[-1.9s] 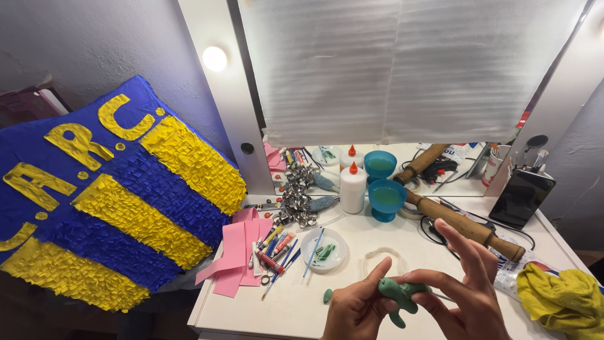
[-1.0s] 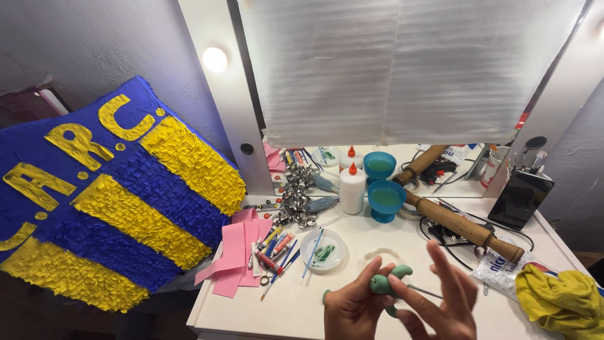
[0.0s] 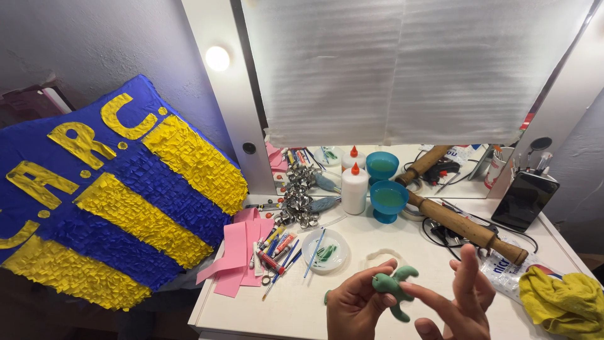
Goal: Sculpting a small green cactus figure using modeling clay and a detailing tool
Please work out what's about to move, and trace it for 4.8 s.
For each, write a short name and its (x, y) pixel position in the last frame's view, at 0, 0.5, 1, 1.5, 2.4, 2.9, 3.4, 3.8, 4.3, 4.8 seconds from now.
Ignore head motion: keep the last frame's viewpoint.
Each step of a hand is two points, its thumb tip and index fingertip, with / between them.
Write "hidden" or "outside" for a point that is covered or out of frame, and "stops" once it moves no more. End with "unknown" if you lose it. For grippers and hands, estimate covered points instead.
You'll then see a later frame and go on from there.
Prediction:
green clay cactus figure: (392, 287) (408, 288) (415, 283) (393, 281) (395, 287) (392, 280) (354, 256) (354, 251) (355, 249) (359, 258)
left hand: (393, 292)/(388, 268) (402, 295)/(395, 279) (385, 300)/(361, 238) (400, 289)/(397, 266) (399, 289)/(396, 274) (394, 287)/(389, 266) (359, 264)/(351, 246) (363, 260)/(353, 241) (362, 259)/(351, 237) (369, 267)/(358, 244)
right hand: (423, 315)/(408, 286) (411, 321)/(414, 270) (419, 302)/(427, 257) (405, 293)/(431, 277) (415, 292)/(412, 280) (409, 300)/(416, 278) (386, 221)/(398, 198) (380, 217)/(391, 206) (385, 211)/(395, 193) (394, 249)/(391, 224)

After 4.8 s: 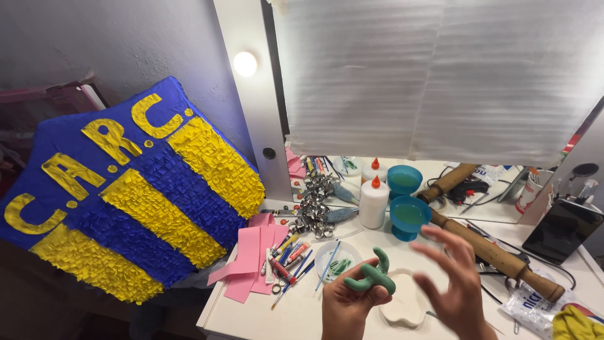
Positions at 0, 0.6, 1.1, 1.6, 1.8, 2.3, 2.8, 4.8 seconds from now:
green clay cactus figure: (376, 277) (382, 290) (395, 303) (398, 308) (399, 312) (398, 314) (399, 314) hidden
left hand: (386, 289)/(376, 261) (393, 303)/(379, 268) (402, 317)/(394, 283) (406, 322)/(401, 291) (405, 321)/(401, 291) (408, 327)/(400, 294) (409, 332)/(401, 296) unknown
right hand: (415, 272)/(412, 245) (443, 319)/(446, 283) outside/(427, 310) outside/(415, 311) (414, 339)/(416, 305) outside/(414, 308) outside/(427, 314) unknown

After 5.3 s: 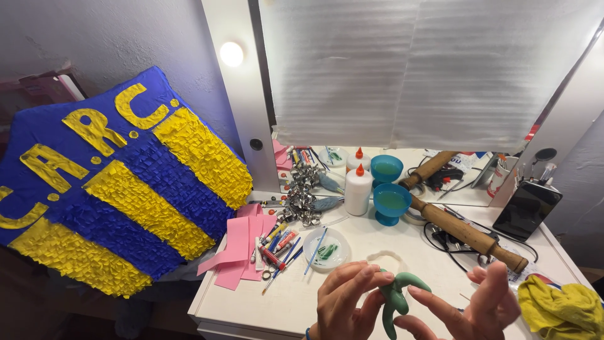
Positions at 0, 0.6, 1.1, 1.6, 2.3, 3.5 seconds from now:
green clay cactus figure: hidden (395, 236) (403, 214) (396, 200) stops

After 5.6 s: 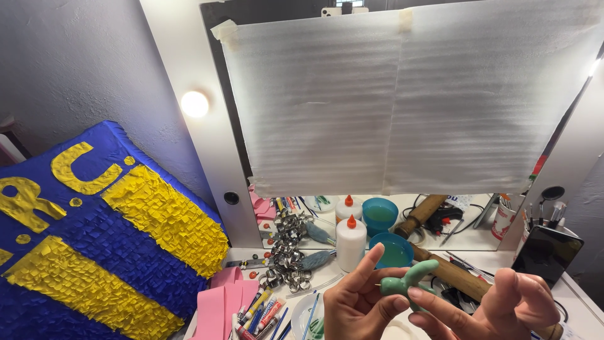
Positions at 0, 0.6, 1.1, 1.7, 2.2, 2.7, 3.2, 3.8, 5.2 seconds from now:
green clay cactus figure: (404, 283) (402, 283) (402, 284) (404, 287) (408, 287) (405, 287) (412, 301) (416, 313) (417, 324)
left hand: (406, 299)/(382, 247) (402, 295)/(377, 243) (402, 297)/(375, 242) (397, 293)/(375, 239) (409, 300)/(383, 243) (413, 304)/(371, 243) (408, 304)/(380, 241) (408, 313)/(385, 247) (411, 333)/(391, 253)
right hand: (484, 302)/(468, 279) (528, 307)/(531, 290) (452, 296)/(463, 286) (424, 317)/(449, 292) (413, 299)/(427, 276) (416, 301)/(425, 280) (446, 302)/(449, 275) (428, 313)/(423, 287) (454, 332)/(417, 283)

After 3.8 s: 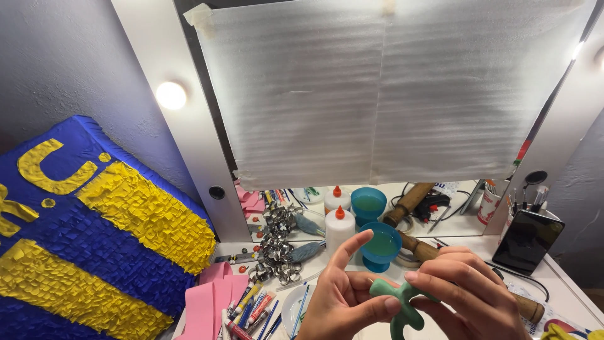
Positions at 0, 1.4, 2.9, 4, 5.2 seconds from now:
green clay cactus figure: (402, 301) (403, 313) (399, 293) (407, 313) (390, 258)
left hand: (395, 302)/(372, 236) (397, 321)/(378, 242) (387, 294)/(391, 244) (396, 297)/(435, 287) (391, 271)/(394, 244)
right hand: (414, 301)/(409, 275) (438, 320)/(403, 271) (439, 298)/(438, 232) (441, 307)/(396, 268) (418, 276)/(427, 226)

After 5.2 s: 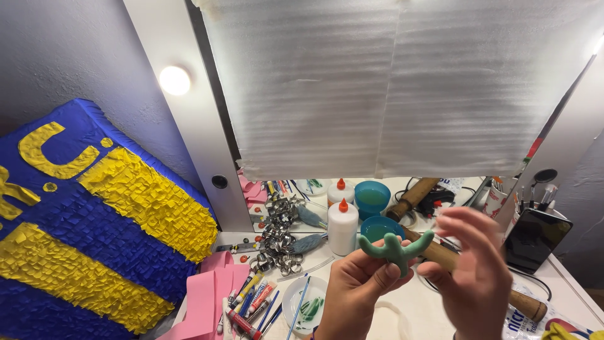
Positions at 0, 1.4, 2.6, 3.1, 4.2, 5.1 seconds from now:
green clay cactus figure: (395, 253) (383, 255) (382, 253) (395, 279) (404, 288) hidden
left hand: (397, 267)/(400, 239) (390, 268)/(388, 241) (389, 262)/(394, 250) (388, 280)/(412, 260) (396, 295)/(386, 236) unknown
right hand: (425, 273)/(435, 222) (392, 281)/(399, 247) (396, 264)/(425, 219) (445, 266)/(429, 235) (412, 301)/(420, 261) unknown

